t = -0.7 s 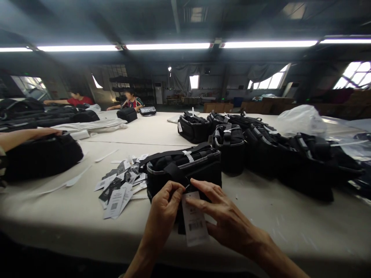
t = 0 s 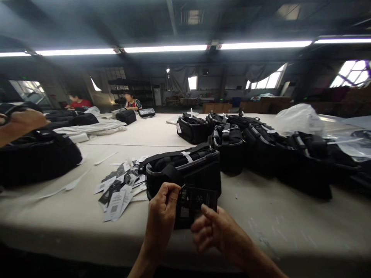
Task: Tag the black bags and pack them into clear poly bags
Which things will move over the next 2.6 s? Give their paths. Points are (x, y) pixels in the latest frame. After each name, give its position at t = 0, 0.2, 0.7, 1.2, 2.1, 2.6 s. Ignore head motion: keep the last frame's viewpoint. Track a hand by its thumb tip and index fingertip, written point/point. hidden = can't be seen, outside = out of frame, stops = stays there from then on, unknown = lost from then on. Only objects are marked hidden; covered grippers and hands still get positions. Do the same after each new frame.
black and white hang tag set: (194, 207) (187, 212) (190, 219) (189, 202) (188, 208) (187, 209)
left hand: (178, 189)/(179, 193) (177, 189)/(177, 194) (179, 190)/(179, 195) (173, 191)/(174, 194) (183, 196)/(184, 202) (184, 197)/(185, 205)
right hand: (203, 203)/(201, 213) (207, 219)/(217, 224) (190, 196)/(186, 196) (198, 189)/(197, 194) (191, 195)/(192, 200) (188, 199)/(188, 204)

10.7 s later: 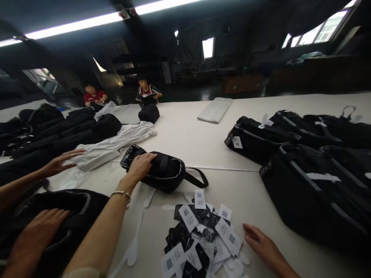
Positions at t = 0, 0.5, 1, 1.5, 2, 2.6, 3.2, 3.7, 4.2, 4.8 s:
black bag with grey trim: (158, 170) (222, 169) (311, 212) outside hidden hidden hidden hidden hidden hidden
left hand: (150, 164)/(157, 157) (210, 157)/(211, 158) (277, 191)/(278, 191) outside outside (324, 270)/(302, 248) (313, 253)/(288, 218) unknown
right hand: (246, 236)/(241, 226) (277, 202)/(261, 204) outside/(346, 211) outside unknown

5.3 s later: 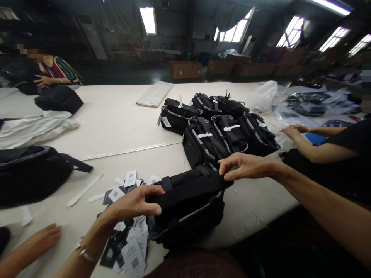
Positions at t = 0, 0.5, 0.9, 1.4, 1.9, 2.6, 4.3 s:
white paper tie strip: (85, 189) (85, 189) (85, 189) (85, 189) (85, 189) (85, 189) (107, 176)
left hand: (164, 211)/(164, 206) (153, 204)/(152, 205) (158, 201)/(149, 207) (156, 200)/(159, 193) (183, 189)/(183, 187) (189, 195)/(189, 196) unknown
right hand: (226, 180)/(223, 179) (212, 182)/(217, 180) (206, 175)/(208, 172) (181, 186)/(181, 186) (190, 193)/(185, 185) (195, 189)/(192, 189) (94, 179)/(99, 182)

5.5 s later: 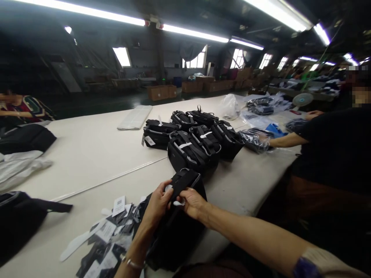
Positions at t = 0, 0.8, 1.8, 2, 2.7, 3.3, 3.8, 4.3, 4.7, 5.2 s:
black bag with grey trim: (175, 220) (171, 218) (172, 218) (172, 218) (173, 220) (173, 220) (172, 215) (178, 212) (180, 186) (186, 191)
white paper tie strip: (174, 196) (172, 190) (172, 190) (172, 190) (173, 190) (171, 181) (173, 190) (174, 185) (181, 168) (186, 174)
bundle of hang tags: (110, 239) (110, 239) (110, 239) (110, 239) (110, 239) (110, 239) (110, 239) (110, 239) (110, 239) (118, 265)
left hand: (174, 188)/(172, 184) (173, 191)/(171, 192) (166, 190)/(167, 192) (167, 190)/(167, 191) (168, 194)/(170, 195) (174, 197)/(180, 193) (128, 235)/(120, 226) (155, 251)/(144, 231) (103, 256)/(100, 251) (115, 265)/(116, 263)
right hand: (175, 196)/(176, 190) (174, 197)/(181, 200) (168, 187)/(172, 193) (167, 192)/(172, 188) (168, 187)/(167, 188) (163, 174)/(164, 175) (193, 204)/(171, 186) (181, 188)/(180, 188) (180, 181)/(182, 179) (185, 181)/(186, 169)

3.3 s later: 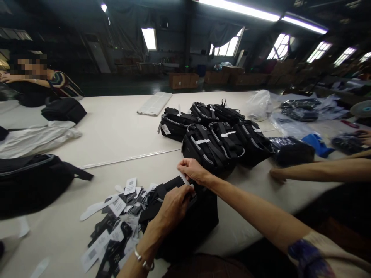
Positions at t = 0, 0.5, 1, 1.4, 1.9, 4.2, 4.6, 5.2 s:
black bag with grey trim: (181, 218) (180, 211) (186, 210) (192, 185) (198, 191) stops
white paper tie strip: (184, 178) (185, 188) (187, 182) (198, 167) (202, 173) stops
bundle of hang tags: (117, 225) (117, 225) (117, 225) (117, 225) (116, 244) hidden outside (86, 244)
black and white hang tag set: hidden hidden hidden hidden hidden (123, 213) (127, 216) (143, 208)
left hand: (185, 196)/(193, 194) (136, 221)/(130, 209) (159, 244)/(150, 219) (112, 235)/(111, 228) (122, 242)/(123, 240) unknown
right hand: (177, 169)/(178, 170) (205, 209)/(183, 183) (193, 188)/(192, 187) (194, 181)/(196, 179) (200, 182)/(202, 169) (114, 243)/(116, 248) (110, 239)/(110, 241) (146, 206)/(149, 205)

